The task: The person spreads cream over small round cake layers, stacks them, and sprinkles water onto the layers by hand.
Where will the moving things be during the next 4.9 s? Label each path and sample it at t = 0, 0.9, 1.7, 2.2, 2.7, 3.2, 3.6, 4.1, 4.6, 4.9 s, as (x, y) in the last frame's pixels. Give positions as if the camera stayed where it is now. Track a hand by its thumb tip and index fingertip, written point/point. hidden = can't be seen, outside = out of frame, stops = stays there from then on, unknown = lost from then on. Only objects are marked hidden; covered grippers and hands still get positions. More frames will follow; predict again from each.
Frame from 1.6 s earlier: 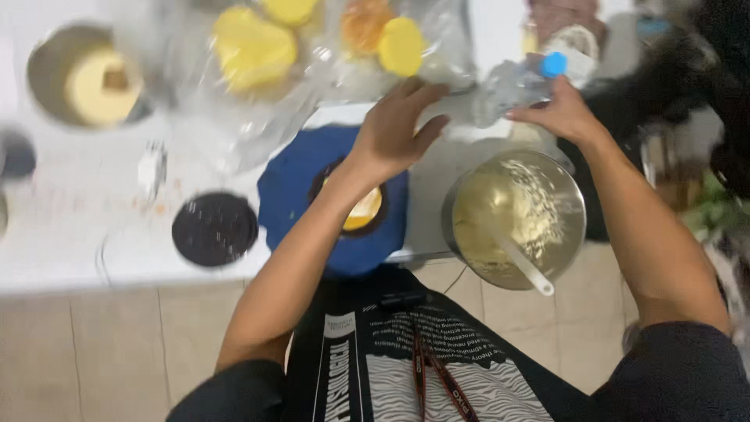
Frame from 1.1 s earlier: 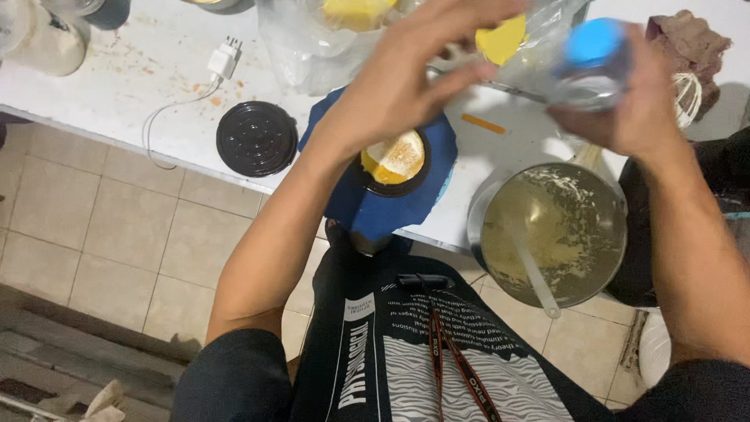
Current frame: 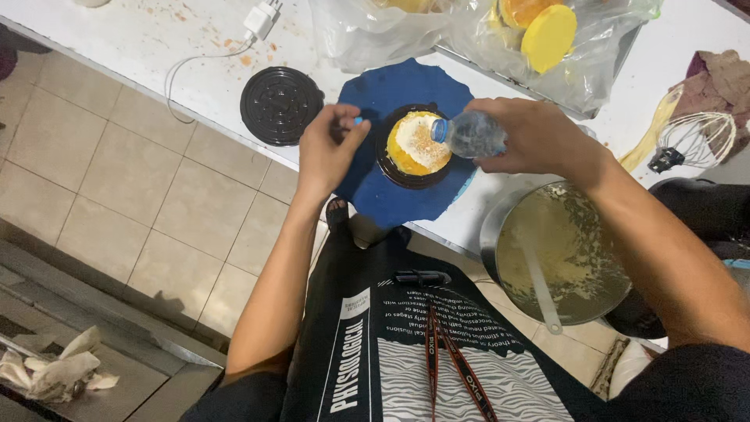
clear plastic water bottle: (483, 135) (486, 140) (480, 137) (485, 112) (505, 121) (490, 125) (486, 129) (481, 134) stops
blue bottle cap: (357, 121) (367, 161) (371, 169) hidden hidden hidden hidden hidden hidden hidden
left hand: (365, 124)/(357, 115) (374, 166)/(368, 154) (380, 174)/(377, 157) (393, 191)/(408, 154) (398, 173)/(415, 145) (392, 193)/(416, 146) (379, 184)/(403, 155) (383, 193)/(400, 147) (382, 180)/(403, 140) (377, 176)/(402, 140)
right hand: (473, 165)/(465, 106) (481, 166)/(469, 114) (476, 161)/(465, 110) (486, 145)/(476, 91) (496, 152)/(494, 100) (485, 155)/(476, 106) (477, 157)/(470, 104) (478, 160)/(466, 105) (473, 157)/(462, 106) (475, 158)/(462, 109)

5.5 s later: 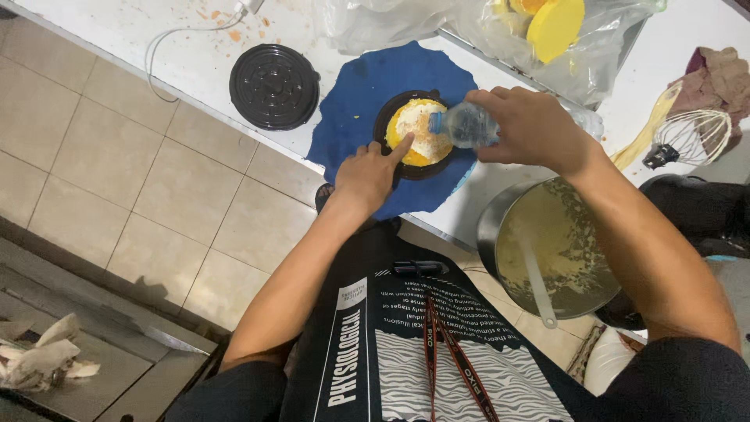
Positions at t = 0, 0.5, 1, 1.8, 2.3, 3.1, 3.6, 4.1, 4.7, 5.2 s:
clear plastic water bottle: (483, 125) (469, 116) (484, 127) (489, 136) (508, 108) (527, 101) (512, 110) (507, 115) (493, 118) (489, 123)
left hand: (379, 177)/(408, 137) (373, 177)/(404, 136) (383, 179)/(410, 140) (382, 193)/(416, 153) (400, 185)/(429, 142) (397, 184)/(428, 140) (413, 137)/(434, 119) (405, 124)/(422, 100) (393, 149)/(425, 113) (383, 169)/(408, 128)
right hand: (482, 152)/(469, 100) (472, 142)/(460, 98) (486, 148)/(469, 101) (487, 159)/(469, 109) (497, 142)/(497, 84) (513, 136)/(517, 77) (502, 143)/(503, 89) (499, 144)/(493, 100) (494, 147)/(485, 93) (487, 149)/(477, 97)

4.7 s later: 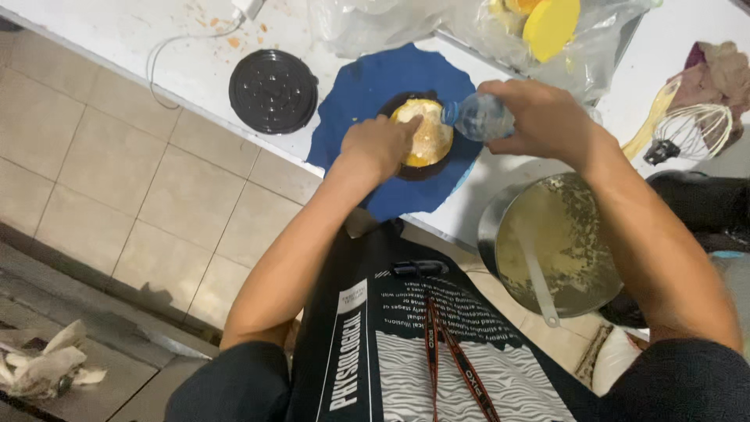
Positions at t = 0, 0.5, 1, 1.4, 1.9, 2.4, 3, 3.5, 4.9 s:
clear plastic water bottle: (489, 117) (486, 123) (483, 122) (484, 121) (498, 102) (550, 100) (591, 99) (599, 110) (573, 118)
left hand: (390, 151)/(421, 115) (380, 170)/(405, 130) (376, 164)/(413, 130) (381, 164)/(416, 131) (389, 166)/(424, 126) (411, 175)/(435, 132) (383, 194)/(411, 151) (367, 186)/(403, 137) (291, 141)/(321, 99)
right hand: (490, 146)/(480, 93) (483, 149)/(473, 97) (477, 150)/(469, 95) (477, 152)/(471, 91) (490, 134)/(491, 76) (530, 131)/(549, 71) (572, 109)/(609, 74) (600, 132)/(650, 89) (356, 138)/(379, 110)

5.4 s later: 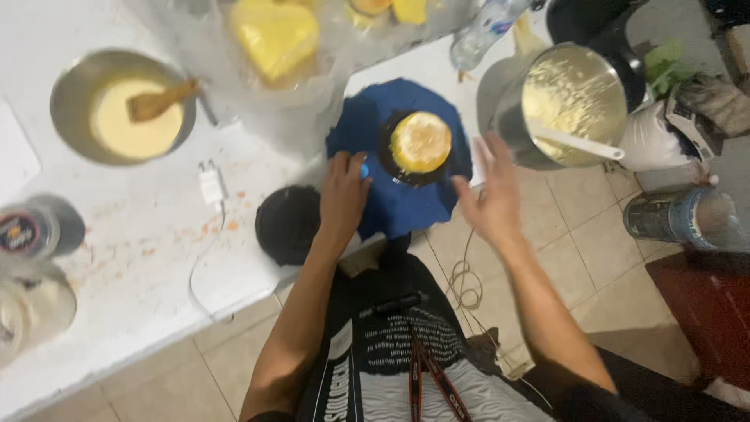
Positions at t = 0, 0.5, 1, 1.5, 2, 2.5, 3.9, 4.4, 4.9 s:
white plastic spatula: (568, 140) (544, 133) (553, 119) (487, 133) (446, 187) (460, 149) (429, 163) (484, 121) (548, 128)
left hand: (368, 181)/(364, 156) (439, 175)/(421, 143) (534, 173)/(535, 123) (381, 171)/(372, 154) (361, 167)/(350, 147) (361, 166)/(348, 147) (359, 166)/(347, 146) (390, 139)/(387, 125) (376, 113)/(389, 111)
right hand: (456, 178)/(474, 138) (549, 143)/(553, 135) (566, 127)/(563, 124) (532, 173)/(519, 162) (472, 222)/(464, 213) (481, 192)/(475, 172) (446, 197)/(444, 176) (522, 152)/(506, 134) (564, 131)/(562, 128)

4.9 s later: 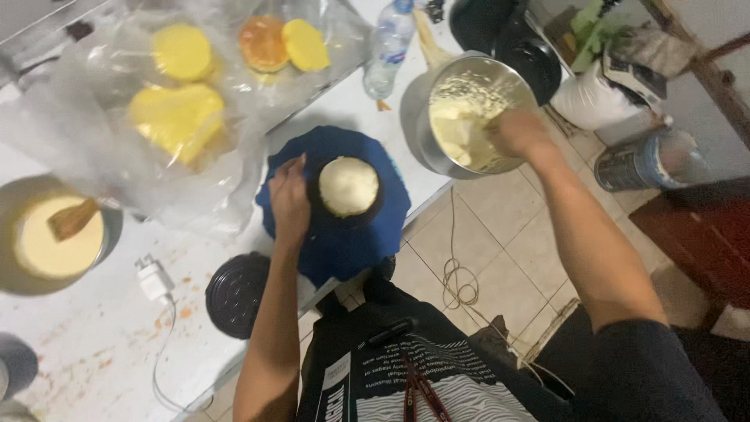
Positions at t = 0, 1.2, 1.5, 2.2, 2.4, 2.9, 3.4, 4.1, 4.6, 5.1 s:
white plastic spatula: (475, 131) (376, 187) (364, 194) (382, 206) (353, 209) (359, 232) (486, 132) (468, 127) (387, 175) (427, 204)
left hand: (292, 171)/(308, 161) (291, 188)/(309, 169) (288, 186)/(304, 166) (289, 187)/(307, 169) (288, 187)/(309, 168) (281, 184)/(302, 167) (284, 192)/(298, 180) (313, 212)/(297, 204) (304, 219)/(288, 207) (292, 217)/(279, 206)
right hand: (489, 132)/(487, 127) (406, 212)/(393, 199) (390, 222)/(379, 207) (408, 243)/(401, 226) (382, 238)/(371, 223) (388, 266)/(376, 250) (520, 142)/(516, 145) (483, 136)/(474, 135) (432, 197)/(410, 177) (460, 242)/(449, 221)

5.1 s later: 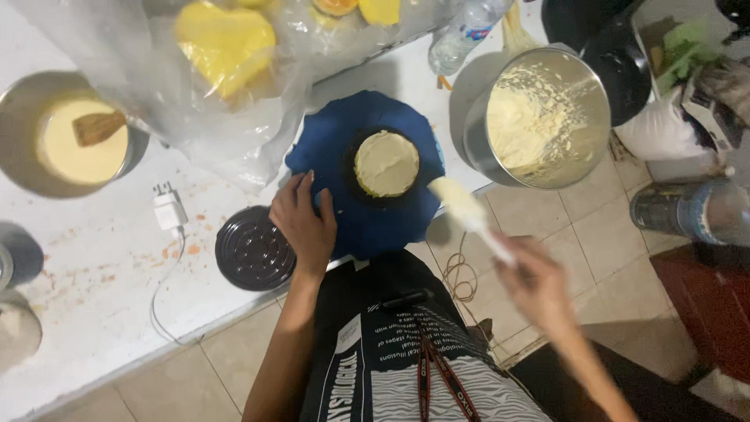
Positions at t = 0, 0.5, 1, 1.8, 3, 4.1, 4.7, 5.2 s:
white plastic spatula: (469, 213) (541, 123) (534, 142) (436, 167) (395, 216) (387, 202) (422, 178) (423, 213)
left hand: (324, 189)/(313, 174) (498, 191)/(476, 154) (519, 177)/(484, 145) (355, 251)/(348, 239) (299, 224)/(302, 209) (302, 222)/(305, 206) (307, 225)/(308, 209) (297, 230)/(298, 214)
right hand: (492, 262)/(488, 238) (564, 135)/(557, 142) (575, 147)/(558, 143) (481, 196)/(462, 178) (421, 263)/(414, 243) (418, 237)/(406, 220) (442, 221)/(437, 200) (443, 260)/(438, 241)

